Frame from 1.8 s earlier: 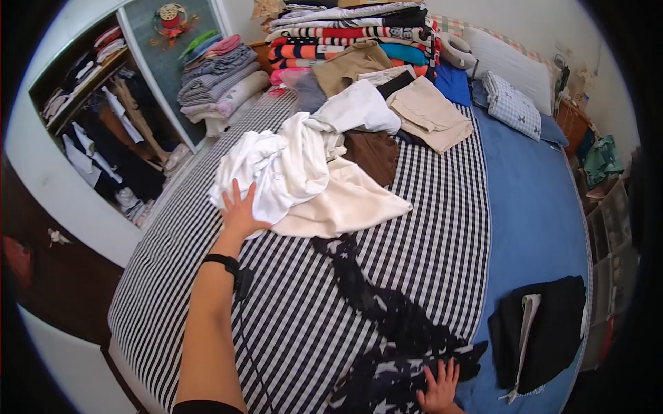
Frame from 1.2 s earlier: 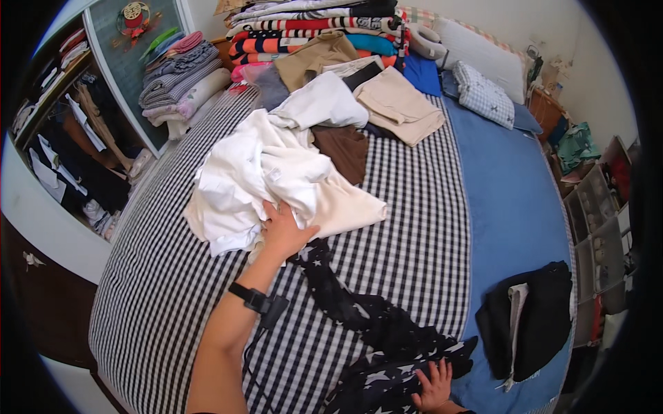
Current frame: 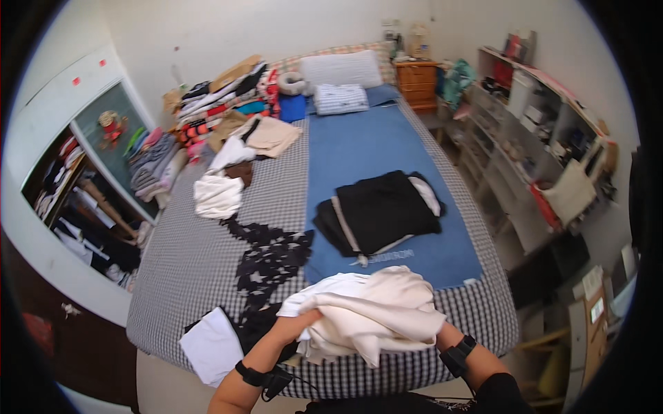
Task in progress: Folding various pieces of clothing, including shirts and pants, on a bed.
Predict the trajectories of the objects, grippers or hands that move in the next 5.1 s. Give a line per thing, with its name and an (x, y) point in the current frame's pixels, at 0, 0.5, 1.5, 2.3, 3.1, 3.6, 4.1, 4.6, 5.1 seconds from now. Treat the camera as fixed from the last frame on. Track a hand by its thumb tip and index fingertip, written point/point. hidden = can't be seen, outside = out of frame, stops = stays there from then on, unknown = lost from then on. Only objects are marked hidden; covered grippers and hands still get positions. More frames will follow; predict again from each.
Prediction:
cream satin pants: (378, 310) (432, 301) (428, 302) (479, 290) (423, 297) (460, 302) (466, 292) (483, 242) (507, 234)
white shirt: (316, 295) (356, 316) (364, 321) hidden (371, 336) (393, 311) (294, 317) (479, 356) (479, 356)
white garment: (337, 283) (360, 288) (366, 297) hidden (366, 298) (373, 290) (298, 279) (467, 317) (467, 317)
left hand: (323, 314)/(327, 299) (334, 293)/(339, 289) (425, 344)/(407, 314) (401, 301)/(401, 291) (368, 316)/(340, 299) (369, 310)/(356, 298) (282, 307)/(256, 298) (501, 260)/(474, 231) (538, 186)/(532, 165)
right hand: (397, 292)/(388, 290) (467, 282)/(461, 274) (507, 310)/(499, 309) (520, 295)/(510, 290) (481, 260)/(469, 268) (502, 274)/(489, 277) (506, 248)/(493, 244) (558, 190)/(544, 182) (529, 300)/(538, 273)

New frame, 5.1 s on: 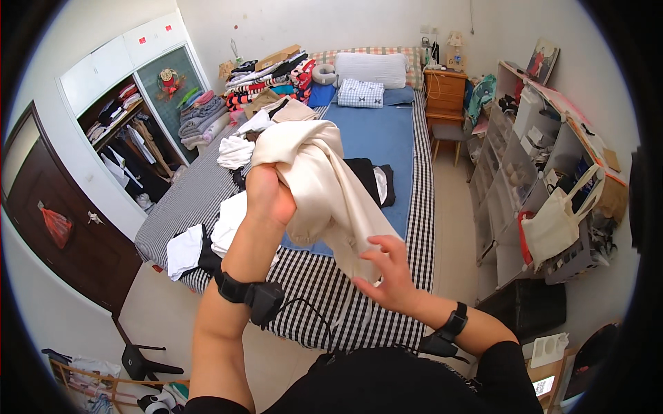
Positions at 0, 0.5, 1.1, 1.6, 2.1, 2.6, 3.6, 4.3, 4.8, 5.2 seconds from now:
cream satin pants: (319, 186) (338, 200) (368, 275) (352, 287) (363, 280) (357, 283) (371, 274) (320, 220) (250, 226) (211, 238)
left hand: (279, 136)/(300, 126) (290, 157)/(313, 144) (362, 271)/(357, 230) (332, 252)/(335, 237) (323, 268)/(323, 252) (313, 276)/(326, 261) (366, 249)/(373, 226) (288, 165)/(278, 151) (171, 166)/(185, 158) (124, 170)/(142, 159)
right hand: (360, 273)/(369, 247) (354, 240)/(358, 209) (385, 236)/(376, 240) (379, 292)/(370, 269) (416, 268)/(408, 254) (427, 282)/(423, 273) (376, 246)/(377, 235) (378, 264)/(372, 269) (320, 268)/(310, 275) (273, 315)/(269, 300)

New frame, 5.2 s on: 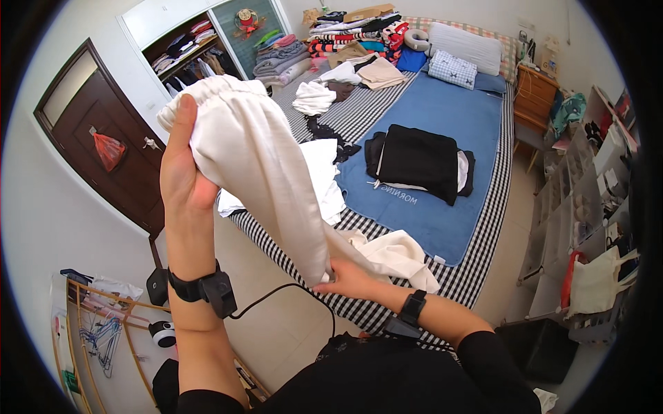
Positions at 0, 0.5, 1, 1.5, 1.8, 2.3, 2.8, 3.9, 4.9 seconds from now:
cream satin pants: (280, 191) (442, 161) (440, 243) (386, 268) (377, 290) (366, 292) (377, 270) (590, 207) (382, 240)
left hand: (183, 101)/(209, 90) (227, 138)/(239, 128) (358, 163)/(354, 136) (278, 219)/(275, 197) (258, 258)/(258, 235) (253, 264)/(253, 240) (271, 251)/(267, 232) (617, 113)/(597, 60) (296, 187)/(288, 177)
right hand: (321, 283)/(321, 265) (559, 148)/(554, 136) (495, 261)/(492, 255) (437, 273)/(436, 269) (417, 284)/(418, 280) (415, 286)/(410, 286) (463, 266)/(464, 252) unknown

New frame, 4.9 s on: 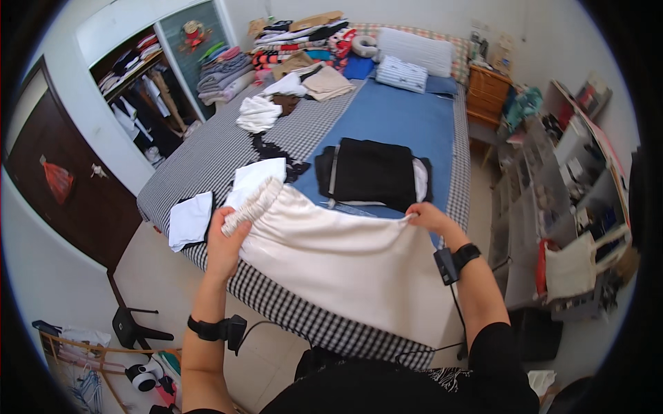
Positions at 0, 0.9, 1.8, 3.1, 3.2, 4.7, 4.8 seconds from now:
cream satin pants: (347, 267) (299, 257) (334, 268) (321, 261) (320, 260) (280, 252) (281, 252)
left hand: (247, 223)/(237, 212) (239, 228)/(226, 216) (319, 280)/(324, 268) (329, 298)/(333, 286) (329, 296)/(333, 284) (257, 263)/(255, 254) (260, 264)/(258, 255)
right hand: (410, 223)/(408, 219) (336, 220)/(337, 214) (429, 315)/(437, 313) (423, 288)/(426, 276) (419, 284)/(422, 272) (344, 275)/(347, 274) (348, 273)/(348, 271)

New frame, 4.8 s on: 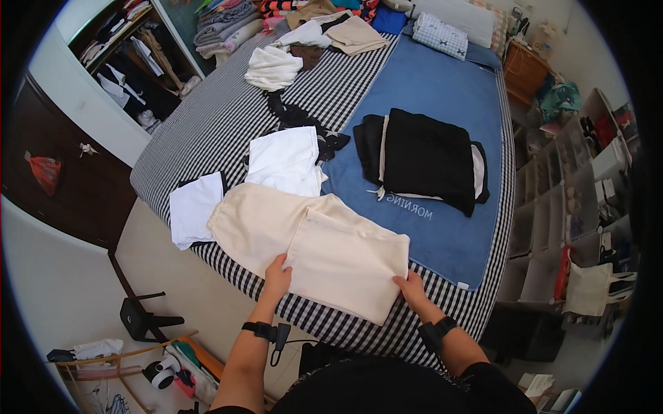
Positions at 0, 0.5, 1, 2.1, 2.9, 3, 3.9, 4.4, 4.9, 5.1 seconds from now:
cream satin pants: (316, 252) (398, 301) (401, 303) (382, 294) (391, 295) (397, 298) (432, 306) (431, 306) (435, 307) (440, 309)
left hand: (291, 267)/(287, 255) (373, 312)/(375, 297) (323, 282)/(314, 266) (300, 259)/(300, 250) (296, 268)/(288, 250) (302, 268)/(297, 252) (390, 299)/(379, 283) (395, 307)/(385, 297) (398, 317)/(398, 298) (401, 313)/(407, 293)
right hand: (395, 277)/(393, 273) (459, 331)/(460, 329) (484, 290)/(487, 284) (408, 301)/(412, 285) (380, 324)/(381, 300) (389, 325)/(390, 304) (456, 319)/(455, 311) (465, 312)/(469, 304) (464, 320)/(474, 302) (469, 320)/(477, 299)

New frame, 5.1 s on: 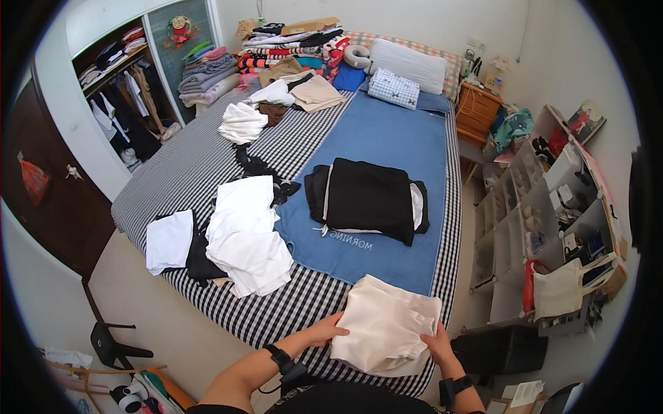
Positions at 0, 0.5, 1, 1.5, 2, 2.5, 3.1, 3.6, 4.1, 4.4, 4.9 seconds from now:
cream satin pants: (385, 326) (377, 239) (372, 198) stops
white shirt: (252, 263) (252, 263) (252, 263) (252, 263) (262, 266) (325, 281) (328, 288) (388, 300) (357, 331) (375, 306) (377, 358)
left hand: (348, 332)/(354, 315) (339, 232)/(342, 207) (332, 217)/(326, 207) (300, 224)/(293, 206) (248, 260)/(246, 255) (302, 244)/(308, 250) (270, 260)/(274, 214) (313, 300)/(307, 269) (313, 313)/(317, 301) (294, 295)/(304, 284) (249, 326)/(258, 317)
right hand: (421, 337)/(427, 317) (422, 241)/(425, 213) (408, 207)/(419, 193) (423, 229)/(427, 217) (399, 292)/(400, 280) (332, 299)/(338, 264) (446, 275)/(442, 270) (482, 277)/(476, 273) (419, 318)/(415, 310) (469, 311)/(461, 296) (488, 356)/(482, 339)

